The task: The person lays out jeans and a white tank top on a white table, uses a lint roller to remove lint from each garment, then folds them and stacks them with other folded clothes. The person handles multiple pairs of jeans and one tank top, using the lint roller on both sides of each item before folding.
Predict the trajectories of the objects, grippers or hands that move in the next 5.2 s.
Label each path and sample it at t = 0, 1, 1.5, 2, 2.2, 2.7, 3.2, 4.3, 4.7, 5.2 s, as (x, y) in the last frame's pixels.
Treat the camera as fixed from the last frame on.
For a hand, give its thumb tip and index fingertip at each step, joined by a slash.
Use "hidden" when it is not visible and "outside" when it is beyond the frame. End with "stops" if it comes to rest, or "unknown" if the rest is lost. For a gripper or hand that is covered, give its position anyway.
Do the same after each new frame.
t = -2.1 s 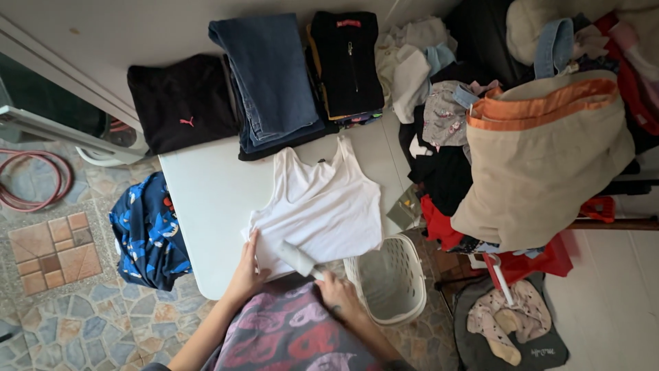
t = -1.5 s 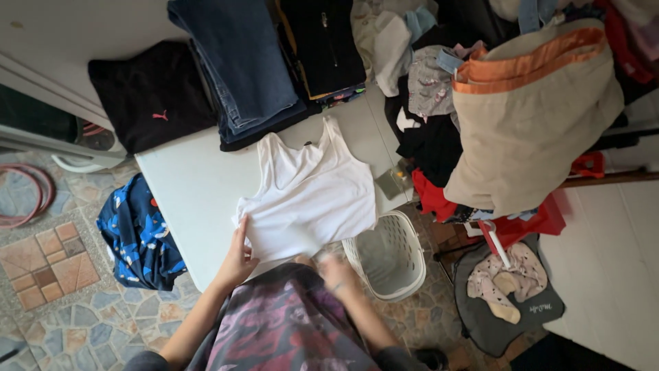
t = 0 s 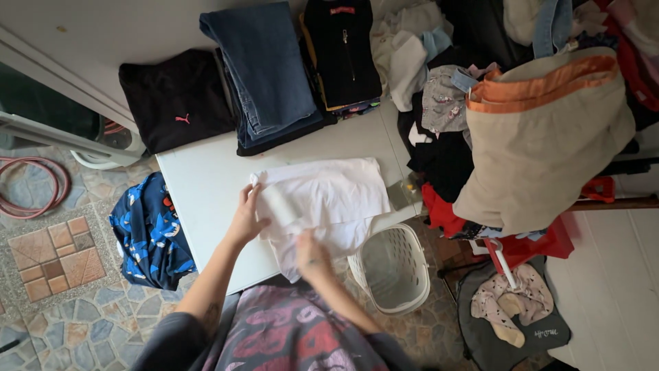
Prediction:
white tank top: (321, 206) (314, 203) (314, 207) (311, 219) (312, 191) (309, 193) (313, 196) (311, 191) stops
white lint roller: (285, 211) (387, 196) (411, 183) (420, 185) (442, 145) (322, 232) (294, 260) (298, 238) (307, 255) (407, 213)
left hand: (268, 222)/(259, 187) (261, 229)/(253, 182) (259, 229)/(252, 188) (231, 223)/(236, 209) (237, 172)/(233, 156) (279, 262)/(260, 206) (261, 227)/(265, 204) (292, 252)/(279, 208) (296, 266)/(278, 208) (280, 254)/(291, 240)
right hand: (300, 236)/(305, 237) (382, 226)/(382, 231) (397, 204)/(403, 210) (401, 218)/(403, 220) (415, 172)/(411, 172) (337, 255)/(343, 251) (310, 278)/(317, 276) (312, 264)/(316, 262) (318, 274)/(322, 270) (388, 236)/(395, 241)

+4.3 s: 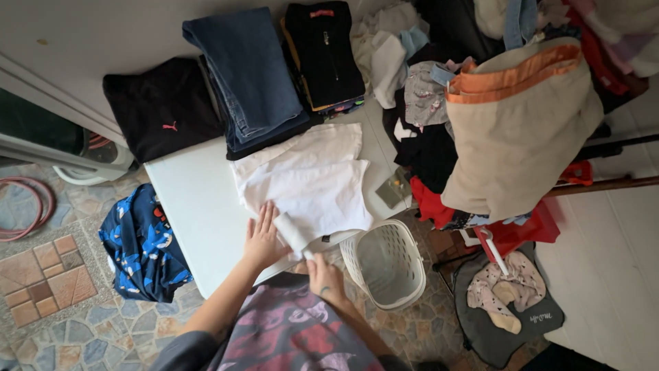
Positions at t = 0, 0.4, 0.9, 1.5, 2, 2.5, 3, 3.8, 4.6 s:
white tank top: (304, 191) (301, 190) (306, 189) (303, 194) (309, 190) (302, 191) (299, 186) (306, 194) (305, 208)
white lint roller: (295, 238) (304, 254) (398, 206) (352, 225) (283, 213) (315, 184) (351, 158) (388, 129) (405, 126)
left hand: (290, 252)/(273, 209) (295, 266)/(272, 209) (277, 255)/(287, 241) (280, 224)/(270, 199) (263, 208)/(245, 180) (258, 222)/(228, 163) (257, 217)/(225, 158) (238, 175)/(236, 169) (275, 195)/(274, 191)
right hand: (311, 263)/(314, 261) (317, 272)/(321, 268) (382, 229)/(390, 234) (346, 248)/(351, 246) (301, 226)/(303, 221) (319, 195)/(317, 195) (364, 177)/(361, 179) (394, 118)/(400, 103) (282, 197)/(280, 183)

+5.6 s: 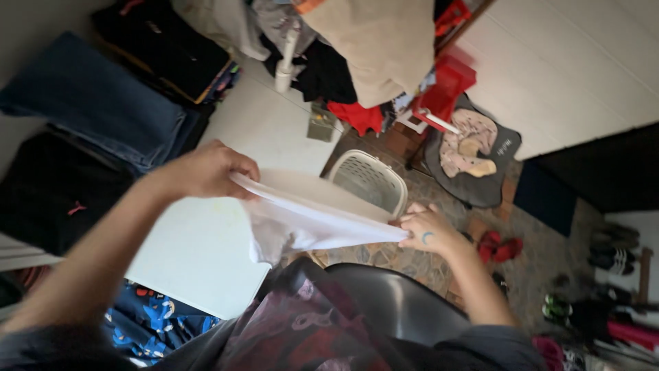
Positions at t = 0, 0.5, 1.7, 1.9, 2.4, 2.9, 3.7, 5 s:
white tank top: (309, 216) (330, 172) (247, 196) (247, 197) (253, 206) (268, 226) (272, 221) (235, 218)
left hand: (245, 199)/(249, 186) (243, 116)/(241, 116) (184, 256)/(180, 257) (192, 205)/(180, 203) (190, 218)/(184, 221) (202, 264)/(209, 265) (173, 235)/(166, 240) (76, 240)/(36, 241)
right hand: (400, 250)/(400, 236) (461, 217)/(445, 205) (325, 212)/(322, 207) (311, 190)/(311, 191) (323, 208)/(323, 210) (344, 215)/(339, 213) (390, 191)/(389, 198) (367, 182)/(373, 172)

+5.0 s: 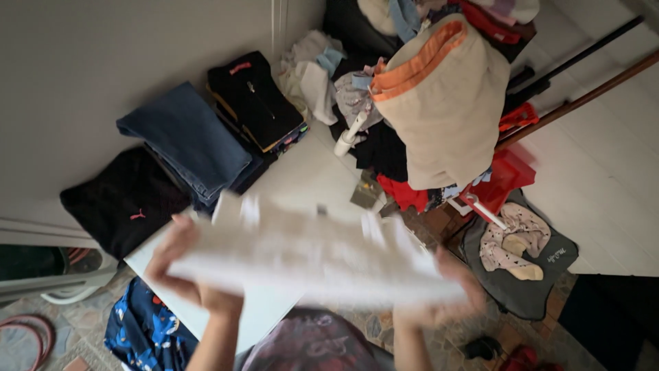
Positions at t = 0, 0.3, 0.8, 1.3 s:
white tank top: (314, 258) (306, 294) (293, 275) (310, 177)
left hand: (201, 240)/(177, 233) (300, 219)/(294, 199) (286, 219)/(303, 222) (287, 147)/(286, 141)
right hand: (428, 258)/(437, 250) (333, 229)/(326, 215) (293, 285)/(297, 282) (359, 188)/(367, 186)

